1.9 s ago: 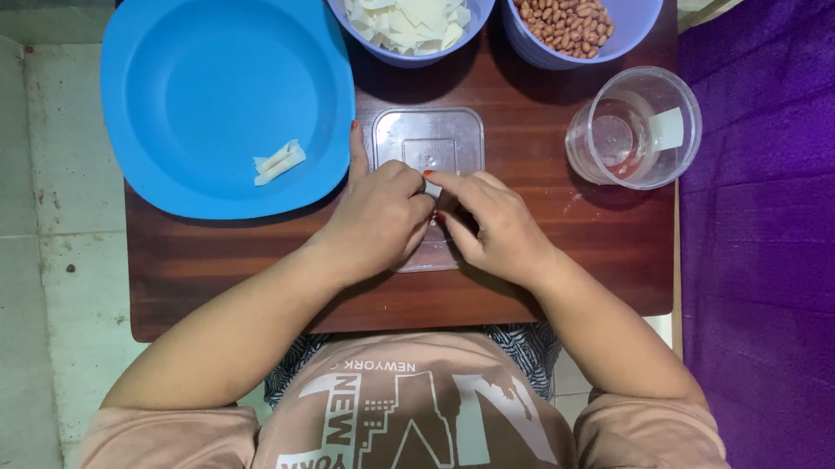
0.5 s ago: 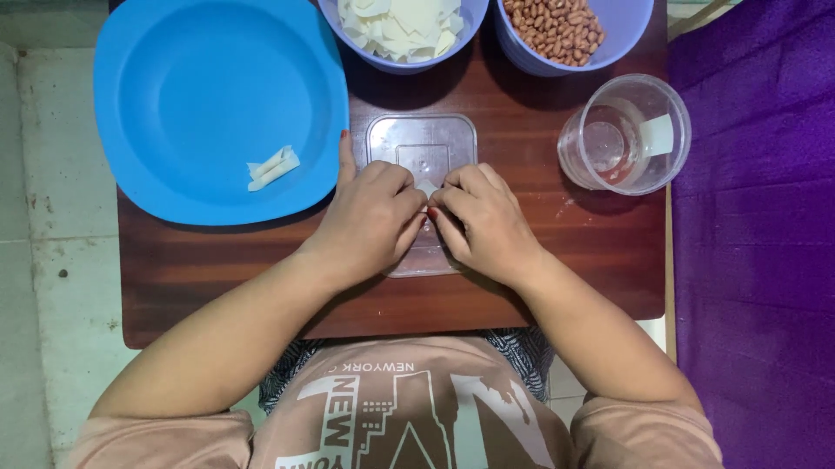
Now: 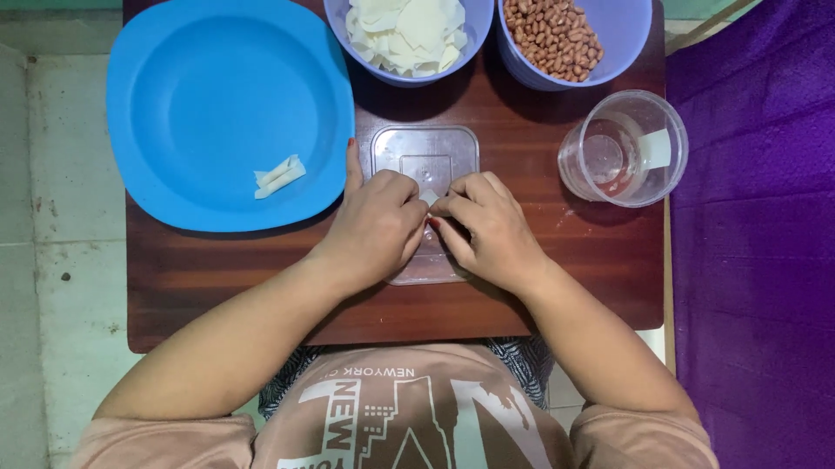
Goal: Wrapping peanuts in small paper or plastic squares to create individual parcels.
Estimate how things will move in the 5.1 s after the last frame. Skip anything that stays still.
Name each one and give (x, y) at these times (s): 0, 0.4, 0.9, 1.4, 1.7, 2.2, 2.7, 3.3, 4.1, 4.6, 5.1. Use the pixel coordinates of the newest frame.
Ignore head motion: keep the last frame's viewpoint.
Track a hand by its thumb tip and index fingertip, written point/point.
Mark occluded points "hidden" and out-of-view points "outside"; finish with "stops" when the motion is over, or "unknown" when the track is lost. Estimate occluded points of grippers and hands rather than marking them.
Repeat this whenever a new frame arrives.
small white wrapper: (428, 202) (430, 203) (431, 205) (431, 205) (432, 204) (431, 206) (431, 206) (456, 217) (455, 199) (457, 188) (448, 187)
left hand: (423, 213)/(419, 208) (424, 213)/(420, 206) (424, 215)/(420, 208) (425, 211)/(423, 204) (425, 207)/(421, 202) (424, 204)/(421, 199) (426, 202)/(419, 198) (432, 229)/(433, 229) (422, 209)/(432, 211) (436, 199)/(447, 186) (433, 198)/(436, 192)
right hand: (437, 217)/(435, 212) (438, 214)/(437, 210) (437, 219)/(439, 212) (439, 214)/(439, 209) (440, 212)/(438, 206) (439, 210)/(439, 204) (442, 207)/(436, 204) (451, 237)/(451, 184) (444, 213)/(444, 198) (439, 200)/(442, 189) (441, 210)/(439, 180)

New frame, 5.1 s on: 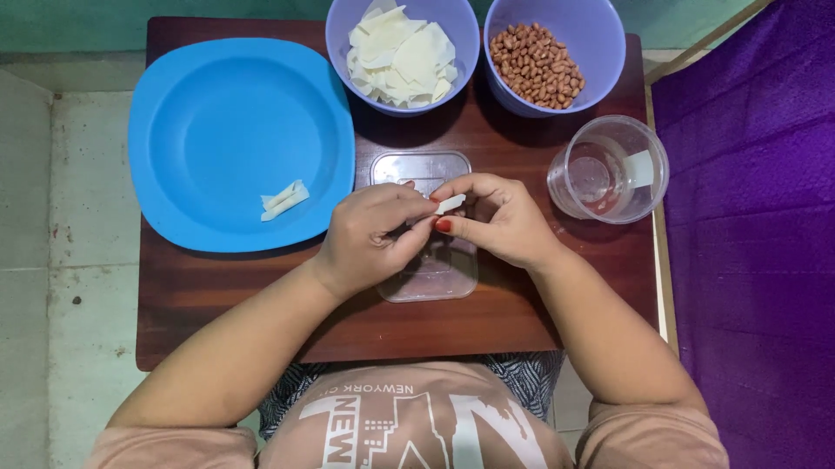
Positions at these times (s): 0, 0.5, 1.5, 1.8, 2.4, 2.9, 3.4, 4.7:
small white wrapper: (447, 205) (447, 207) (447, 209) (388, 194) (290, 180) (292, 184) (292, 183) hidden
left hand: (434, 214)/(437, 209) (433, 218)/(434, 215) (435, 213)/(445, 198) (381, 186)/(396, 168) (269, 188)/(278, 175) (270, 186)/(269, 191) (271, 192)/(265, 190) (362, 53)/(369, 57)

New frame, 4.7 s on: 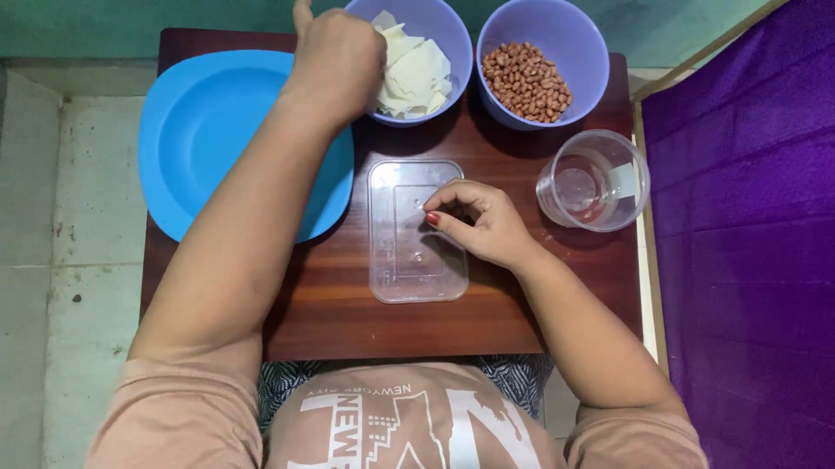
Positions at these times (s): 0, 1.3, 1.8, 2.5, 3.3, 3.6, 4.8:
small white wrapper: hidden (422, 242) (432, 239) (432, 231) (437, 252) (433, 234) (424, 228)
left hand: (359, 63)/(366, 67) (405, 230)/(401, 226) (419, 246)/(419, 248) (418, 256)/(422, 241) (425, 250)/(426, 243) (418, 246)/(418, 234) (418, 251)/(415, 241)
right hand: (434, 221)/(430, 214) (430, 233)/(418, 209) (445, 211)/(424, 205) (600, 87)/(586, 63) (574, 82)/(548, 67) (571, 94)/(546, 79) (447, 243)/(432, 244)

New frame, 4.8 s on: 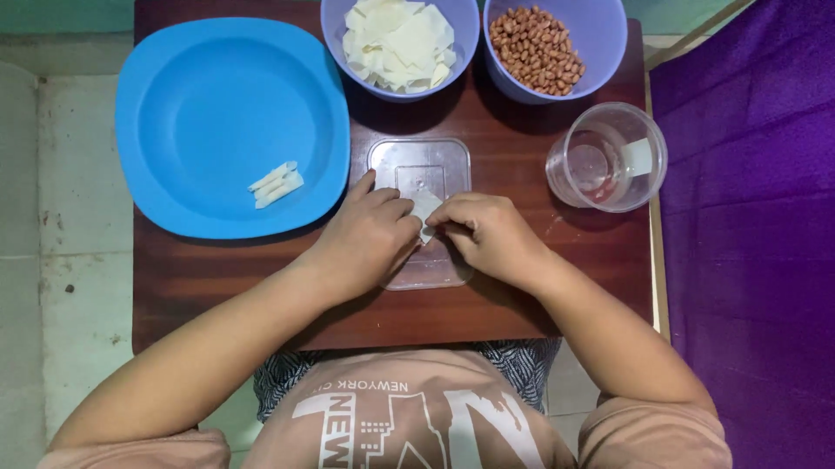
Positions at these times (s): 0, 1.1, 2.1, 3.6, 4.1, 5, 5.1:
right hand: (450, 228)/(434, 229) (439, 231)/(423, 220) (433, 239)/(416, 219) (436, 234)/(418, 200) (442, 220)/(418, 189) (446, 220)/(420, 200) (444, 223)/(420, 203)

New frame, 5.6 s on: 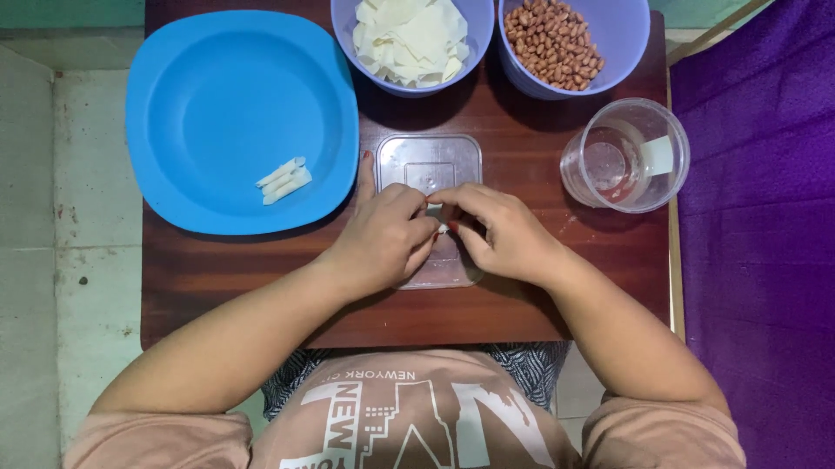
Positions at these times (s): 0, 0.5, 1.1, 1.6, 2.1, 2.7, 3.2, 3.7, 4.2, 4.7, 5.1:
small white wrapper: (438, 219) (434, 213) (434, 215) (434, 212) (439, 218) (435, 216) (434, 209) (433, 206) (435, 209) (433, 202) (431, 199)
left hand: (430, 230)/(430, 227) (431, 227)/(430, 226) (432, 225)/(429, 224) (430, 220)/(428, 217) (429, 223)/(431, 215) (427, 220)/(427, 216) (429, 223)/(430, 218) (430, 217)/(430, 212) (429, 218)/(427, 212) (431, 217)/(430, 212) (433, 212)/(428, 210)
right hand: (455, 222)/(432, 198) (447, 228)/(429, 195) (450, 221)/(427, 186) (446, 225)/(426, 187) (458, 215)/(425, 182) (448, 220)/(425, 190) (446, 219)/(427, 184) stops

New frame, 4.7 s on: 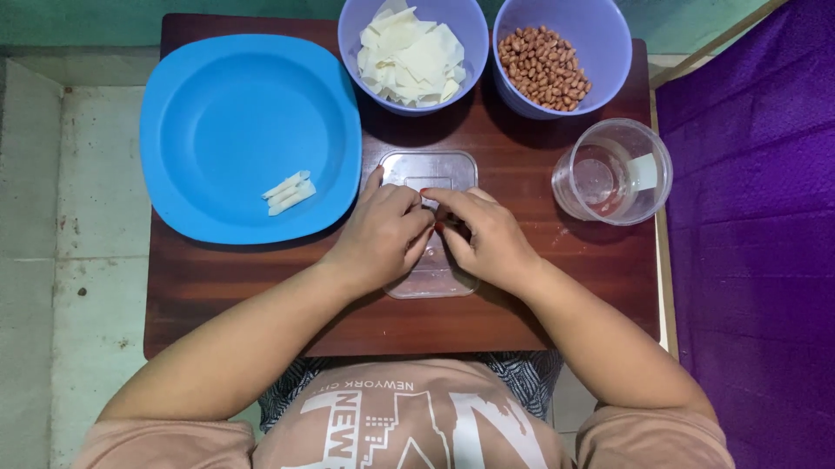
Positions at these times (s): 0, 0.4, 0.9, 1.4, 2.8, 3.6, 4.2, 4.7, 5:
small white wrapper: (431, 210) (429, 207) (428, 207) (442, 220) (443, 223) (288, 164) (291, 169) stops
left hand: (429, 225)/(427, 220) (431, 220)/(425, 218) (428, 220)/(421, 218) (424, 227)/(425, 227) (427, 225)/(432, 214) (266, 174)/(273, 170) (270, 174)/(271, 173) (258, 167)/(265, 170) (282, 141)/(289, 132)
right hand: (443, 226)/(427, 193) (442, 225)/(426, 192) (445, 224)/(425, 193) (444, 228)/(443, 185) (437, 238)/(433, 229) (435, 235)/(433, 219) (423, 254)/(420, 239) (425, 255)/(421, 243) (425, 243)/(423, 236)

